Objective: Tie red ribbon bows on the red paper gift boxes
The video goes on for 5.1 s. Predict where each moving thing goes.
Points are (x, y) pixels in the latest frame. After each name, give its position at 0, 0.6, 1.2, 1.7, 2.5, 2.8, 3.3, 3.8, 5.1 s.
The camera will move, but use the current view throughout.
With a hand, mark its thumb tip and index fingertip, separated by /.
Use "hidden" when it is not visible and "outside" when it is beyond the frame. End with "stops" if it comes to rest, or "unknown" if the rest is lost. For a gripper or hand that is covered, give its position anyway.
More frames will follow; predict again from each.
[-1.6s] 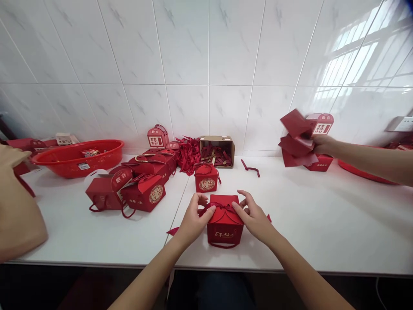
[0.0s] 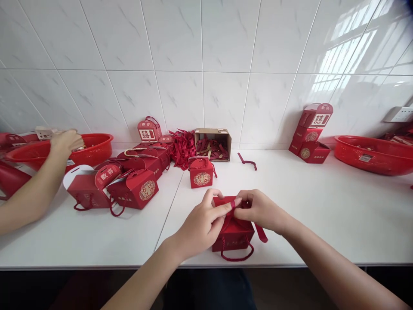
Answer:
red paper gift box: (232, 226) (234, 229) (230, 227) (228, 226) (226, 221) (226, 221) (226, 221) (226, 221) (239, 208)
red satin ribbon: (234, 205) (232, 209) (231, 209) (229, 211) (224, 210) (224, 210) (224, 210) (224, 210) (239, 195)
short dark red ribbon strip: (247, 162) (247, 162) (247, 162) (247, 162) (242, 159) (237, 174) (220, 170) (217, 166) hidden
left hand: (222, 215)/(237, 210) (232, 216)/(227, 214) (224, 199)/(211, 213) (218, 202)/(202, 210) (199, 180)/(199, 181) (200, 182)/(200, 186) (202, 183)/(201, 188) (204, 184)/(202, 189) (201, 180)/(202, 188)
right hand: (235, 212)/(237, 215) (239, 217)/(246, 217) (248, 211)/(256, 217) (251, 218)/(259, 225) (238, 165)/(242, 162) (241, 183)/(237, 181) (223, 177)/(224, 173) (217, 176)/(219, 171) (249, 228)/(251, 183)

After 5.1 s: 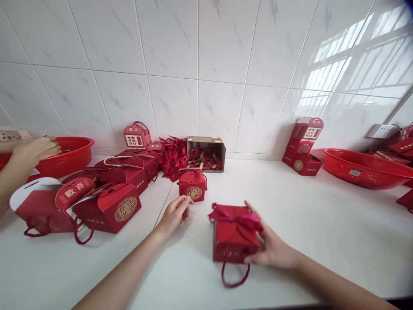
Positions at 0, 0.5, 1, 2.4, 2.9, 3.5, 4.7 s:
red paper gift box: (235, 234) (242, 162) (240, 158) (238, 156) (239, 156) (242, 158) (242, 158)
red paper gift box: (192, 186) (192, 186) (192, 186) (192, 186) (192, 186) (200, 191) (219, 201)
red satin ribbon: (235, 218) (244, 154) (242, 151) stops
left hand: (191, 197)/(193, 206) (191, 196)/(196, 203) (189, 196)/(196, 202) (189, 196)/(195, 205) (179, 194)/(175, 196) (192, 204)/(186, 189) (195, 220)/(205, 206)
right hand: (247, 259)/(247, 201) (238, 169)/(257, 160) (231, 172)/(236, 168) (232, 165)/(237, 160) (232, 167)/(235, 162) (211, 199)/(209, 187) (224, 196)/(220, 189)

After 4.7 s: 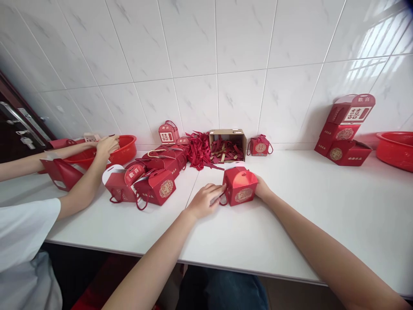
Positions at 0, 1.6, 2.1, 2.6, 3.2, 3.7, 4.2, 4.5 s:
red paper gift box: (240, 186) (249, 191) (249, 191) (252, 188) (246, 258) (245, 259) (249, 258) (252, 268)
red satin ribbon: hidden (202, 266) outside hidden (276, 260) (275, 269) (277, 269) (278, 260)
right hand: (245, 181)/(241, 176) outside unknown

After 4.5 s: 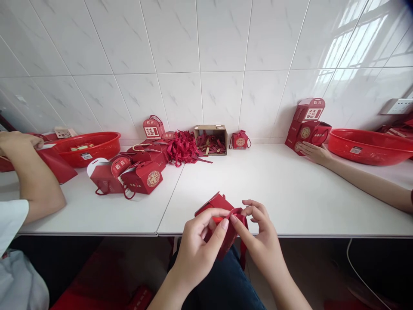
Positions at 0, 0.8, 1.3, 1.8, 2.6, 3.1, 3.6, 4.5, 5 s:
red paper gift box: (218, 220) (222, 225) (219, 224) (222, 227) (224, 230) (225, 226) (229, 255) (216, 211) (220, 215)
red satin ribbon: (237, 216) (234, 219) (249, 207) (238, 222) (217, 217) (211, 209) (232, 260) (218, 196) (220, 204)
left hand: (227, 220)/(230, 216) (227, 221)/(229, 198) (206, 210)/(202, 198) (206, 208)/(204, 203) (200, 199)/(205, 211) (160, 209)/(159, 211) (201, 211)/(202, 213) (206, 192)/(203, 202) (203, 200)/(189, 215)
right hand: (233, 216)/(238, 222) (229, 204)/(224, 209) (301, 182)/(282, 181) (266, 177)/(251, 183) (210, 203)/(207, 212) (253, 202)/(251, 205) (244, 208)/(239, 223) (230, 201)/(237, 215) (239, 204)/(255, 212)

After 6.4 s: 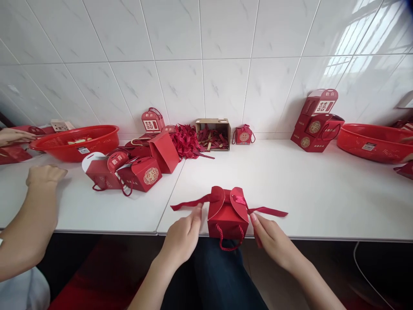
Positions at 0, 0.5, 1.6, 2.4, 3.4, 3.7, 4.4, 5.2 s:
red satin ribbon: (229, 199) (228, 197) (231, 132) (223, 168) (226, 199) (227, 198) (225, 206) (235, 195)
left hand: (204, 213)/(205, 224) (182, 194)/(186, 191) (218, 130)/(228, 143) (218, 158)/(219, 171) (178, 204)/(178, 207) (219, 198)/(211, 194) (210, 220)/(211, 225) (222, 203)/(236, 201)
right hand: (250, 216)/(257, 239) (273, 198)/(269, 198) (242, 133)/(238, 145) (244, 167)/(230, 173) (278, 192)/(274, 192) (237, 196)/(247, 204) (251, 198)/(253, 206) (237, 202)/(235, 200)

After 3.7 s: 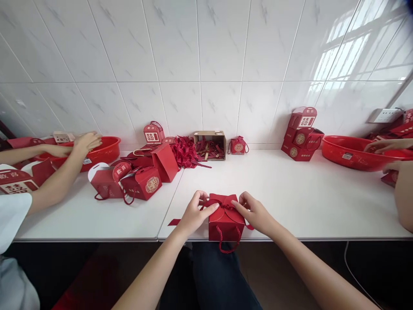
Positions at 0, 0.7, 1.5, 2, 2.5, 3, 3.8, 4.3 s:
red paper gift box: (226, 218) (226, 222) (228, 218) (228, 219) (227, 218) (225, 215) (241, 209) (263, 160)
red satin ribbon: (224, 203) (222, 210) (231, 200) (228, 198) (226, 199) (224, 199) (240, 193) (266, 153)
left hand: (217, 203)/(209, 201) (209, 221)/(210, 226) (220, 208)/(232, 205) (224, 209)/(227, 205) (221, 203)/(212, 206) (215, 193)/(207, 202) (230, 199)/(230, 195) (235, 188)/(235, 177)
right hand: (232, 201)/(242, 208) (244, 202)/(246, 210) (233, 206)/(231, 205) (230, 208)/(236, 208) (239, 204)/(242, 204) (243, 204)/(246, 206) (241, 227)/(238, 202) (259, 162)/(260, 155)

